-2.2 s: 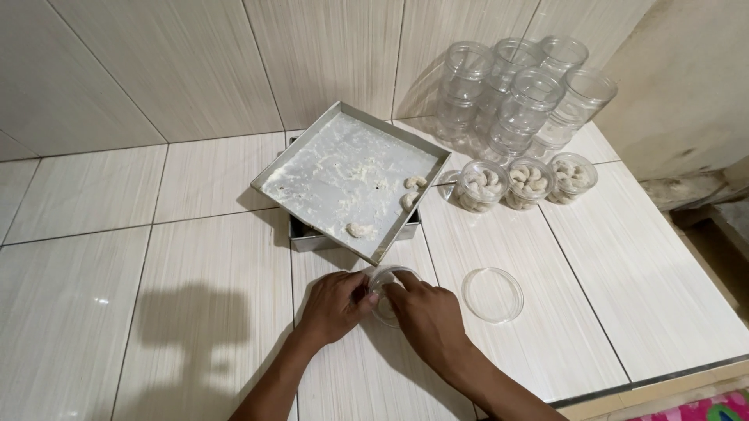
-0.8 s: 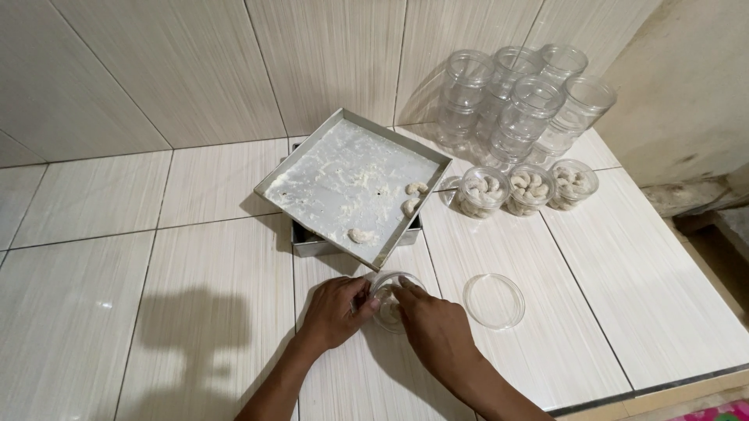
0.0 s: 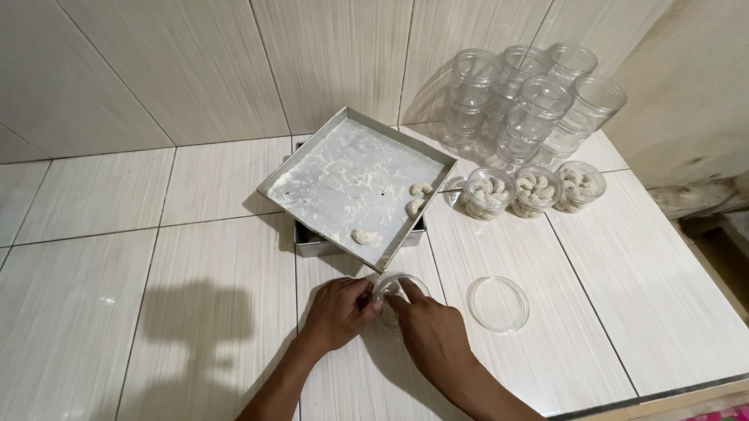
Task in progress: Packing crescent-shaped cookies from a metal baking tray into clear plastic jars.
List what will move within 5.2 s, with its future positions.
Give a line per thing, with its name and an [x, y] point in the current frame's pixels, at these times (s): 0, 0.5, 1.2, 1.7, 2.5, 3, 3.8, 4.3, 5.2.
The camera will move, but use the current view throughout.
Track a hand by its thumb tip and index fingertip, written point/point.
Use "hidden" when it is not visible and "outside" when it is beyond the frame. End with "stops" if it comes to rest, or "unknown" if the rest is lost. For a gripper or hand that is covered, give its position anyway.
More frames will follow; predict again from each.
white crescent cookie: [414, 207] [414, 207] [414, 207] [414, 207] [414, 207] [415, 203] [408, 202] [387, 173] [388, 170]
right hand: [409, 315]/[392, 299] [404, 312]/[396, 297] [396, 312]/[389, 289] [424, 285]/[431, 295] [432, 179]/[425, 178] [419, 194]/[406, 198] [414, 198]/[409, 200] [388, 177]/[379, 166] [391, 172]/[391, 165]

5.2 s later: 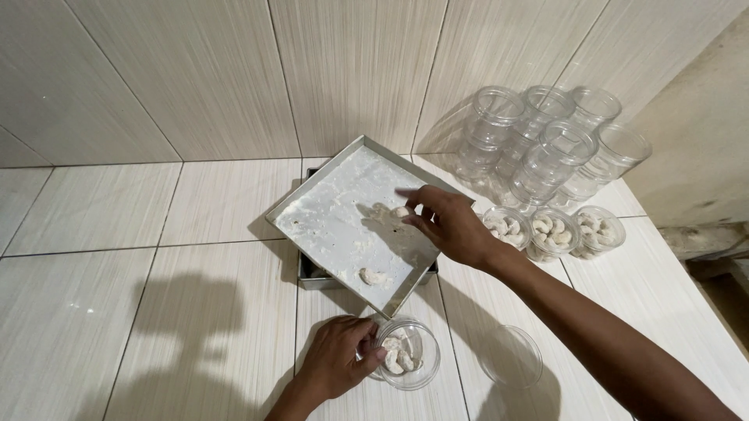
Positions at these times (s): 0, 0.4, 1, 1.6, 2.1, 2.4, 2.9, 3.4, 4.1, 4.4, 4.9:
white crescent cookie: [400, 213] [406, 223] [461, 289] [451, 316] [440, 306] [444, 315] hidden hidden hidden hidden hidden
left hand: [386, 349]/[367, 349] [387, 350]/[368, 350] [385, 352]/[366, 352] [395, 379]/[384, 351] [401, 392]/[384, 351] [398, 387]/[383, 345] stops
right hand: [404, 217]/[404, 209] [409, 231]/[411, 178] [469, 297]/[477, 270] [464, 327]/[476, 304] [450, 312]/[457, 293] [447, 326]/[450, 308] [411, 353]/[405, 341] [409, 365]/[404, 353] [412, 368]/[402, 348] [409, 362]/[404, 357] [408, 374]/[390, 348]

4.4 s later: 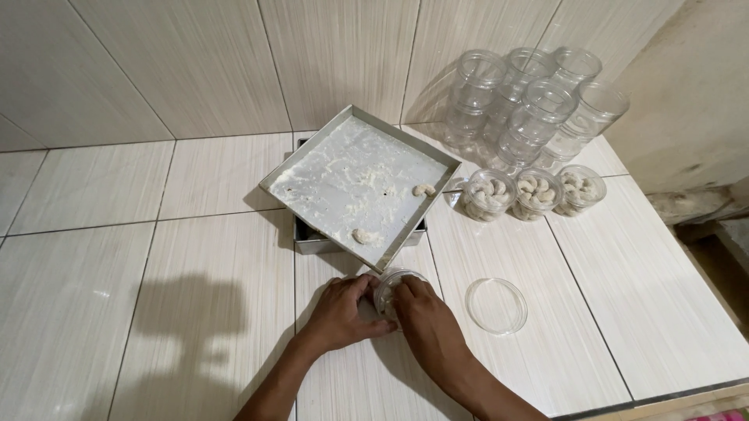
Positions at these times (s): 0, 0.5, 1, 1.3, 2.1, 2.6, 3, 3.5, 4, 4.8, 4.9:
right hand: [405, 311]/[399, 307] [404, 320]/[386, 298] [403, 311]/[393, 290] [396, 308]/[388, 286] [397, 314]/[383, 299] [399, 314]/[385, 286] [401, 310]/[387, 285] [402, 312]/[386, 301] [401, 309]/[381, 289] [403, 313]/[392, 297] [400, 314]/[387, 293]

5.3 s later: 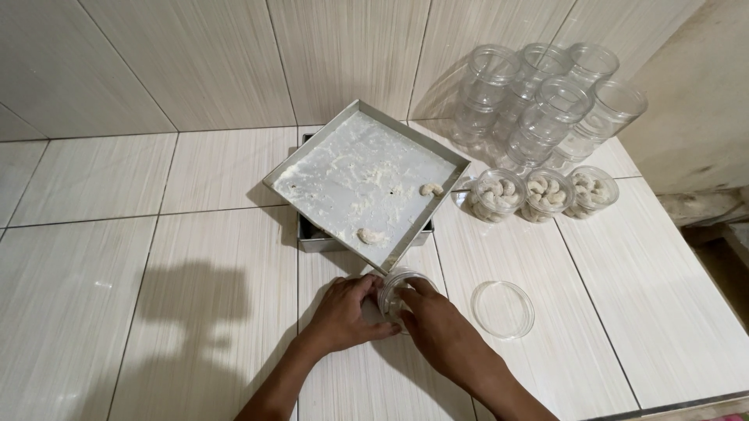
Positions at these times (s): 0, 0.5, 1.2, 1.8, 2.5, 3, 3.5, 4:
white crescent cookie: [432, 188] [432, 188] [432, 188] [432, 188] [430, 187] [425, 184] [410, 183] [411, 180]
right hand: [402, 311]/[392, 302] [403, 313]/[395, 291] [407, 315]/[401, 280] [420, 287]/[412, 263] [430, 186]/[431, 188] [421, 188]/[415, 147] [413, 189]/[413, 144] [414, 183]/[407, 172]

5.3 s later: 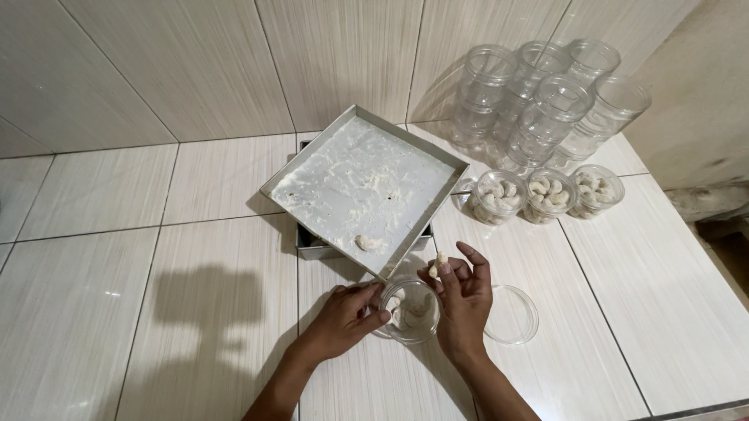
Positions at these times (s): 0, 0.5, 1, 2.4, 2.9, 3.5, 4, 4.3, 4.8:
left hand: [391, 311]/[382, 308] [392, 323]/[386, 309] [396, 334]/[385, 306] stops
right hand: [445, 264]/[458, 246] [443, 261]/[452, 244] [435, 264]/[441, 249] [415, 303]/[406, 300] [436, 302]/[429, 289] [420, 314]/[401, 289] [414, 311]/[401, 287] [411, 312]/[404, 288] [414, 310]/[411, 296]

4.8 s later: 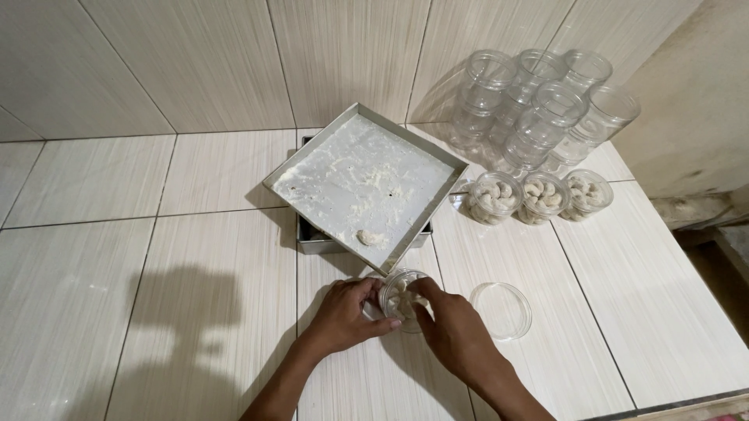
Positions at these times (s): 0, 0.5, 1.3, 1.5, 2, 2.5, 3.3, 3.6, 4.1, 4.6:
left hand: [399, 324]/[386, 302] [398, 324]/[388, 302] [399, 324]/[389, 300] [400, 323]/[390, 299] [399, 323]/[391, 298] [399, 324]/[385, 302] [398, 330]/[389, 299] [391, 306]/[390, 299] [393, 315]/[393, 302] [394, 312]/[389, 304]
right hand: [415, 305]/[411, 291] [406, 305]/[400, 286] [406, 309]/[399, 290] [402, 313]/[396, 295] [401, 319]/[391, 301] [445, 293]/[444, 291] [432, 295]/[425, 282] [429, 291]/[418, 283] [432, 296]/[419, 281] [429, 290]/[415, 276]

